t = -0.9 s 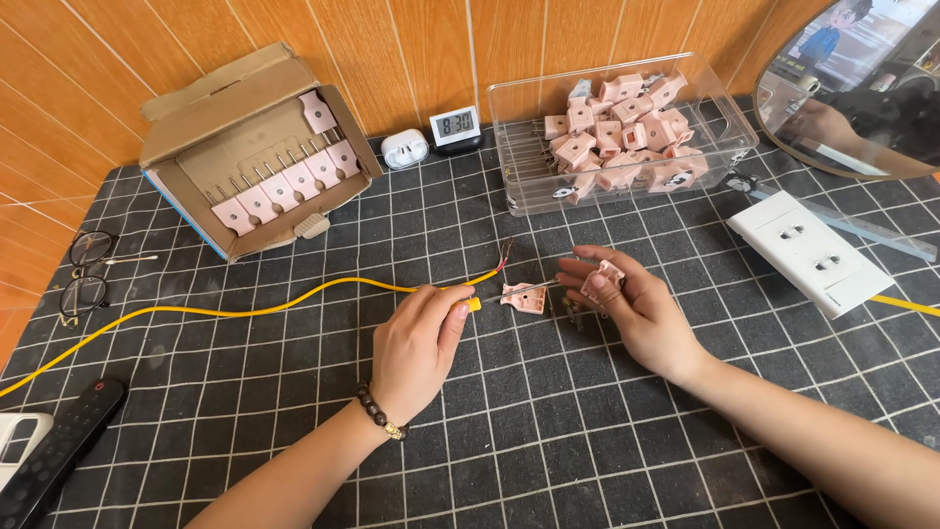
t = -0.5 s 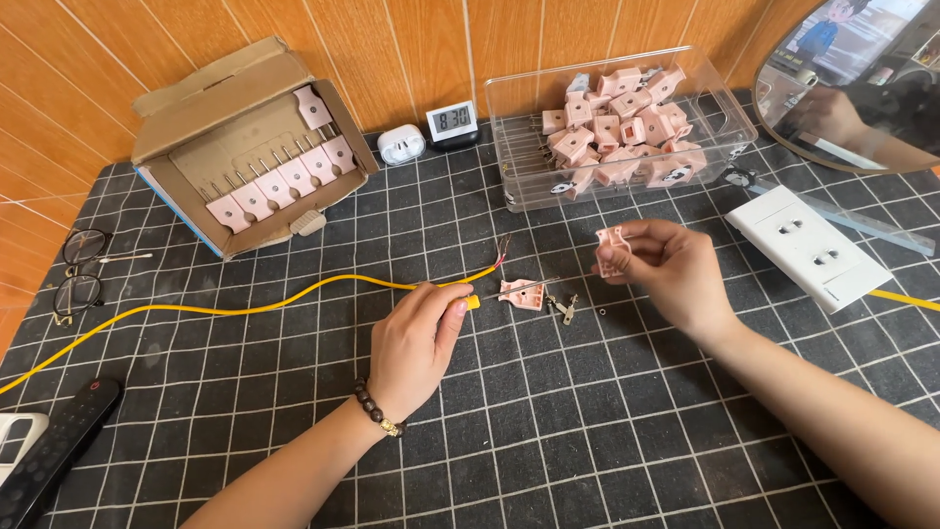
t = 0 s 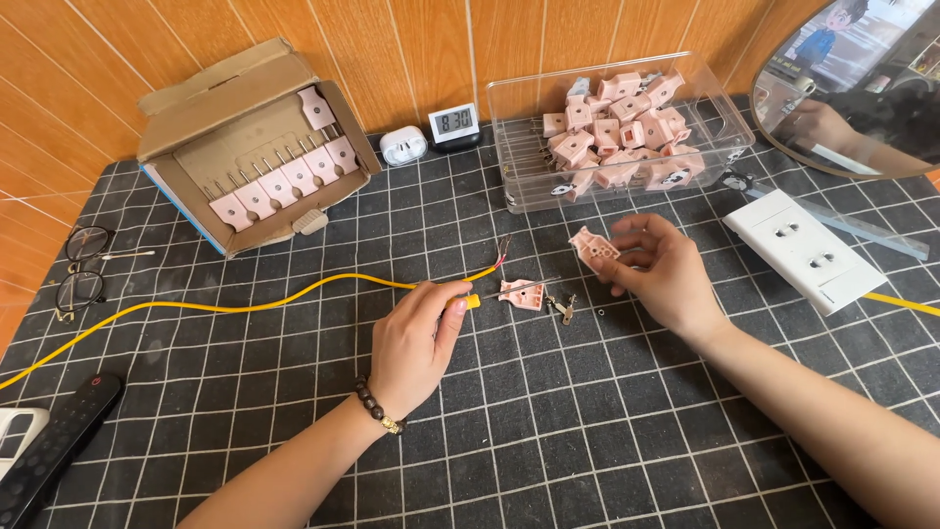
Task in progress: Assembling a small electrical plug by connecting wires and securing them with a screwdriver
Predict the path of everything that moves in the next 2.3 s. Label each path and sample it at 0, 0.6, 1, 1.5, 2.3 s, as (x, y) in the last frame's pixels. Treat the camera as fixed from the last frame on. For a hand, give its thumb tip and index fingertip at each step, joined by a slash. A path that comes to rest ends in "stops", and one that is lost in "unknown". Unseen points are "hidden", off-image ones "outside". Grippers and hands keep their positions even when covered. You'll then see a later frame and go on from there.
pink plug casing half: (523, 294) (519, 297) (518, 294) (578, 247) (605, 251)
right hand: (598, 265)/(612, 233) (535, 291)/(539, 279) (516, 306)/(532, 277) (575, 270)/(589, 246) (608, 269)/(621, 236)

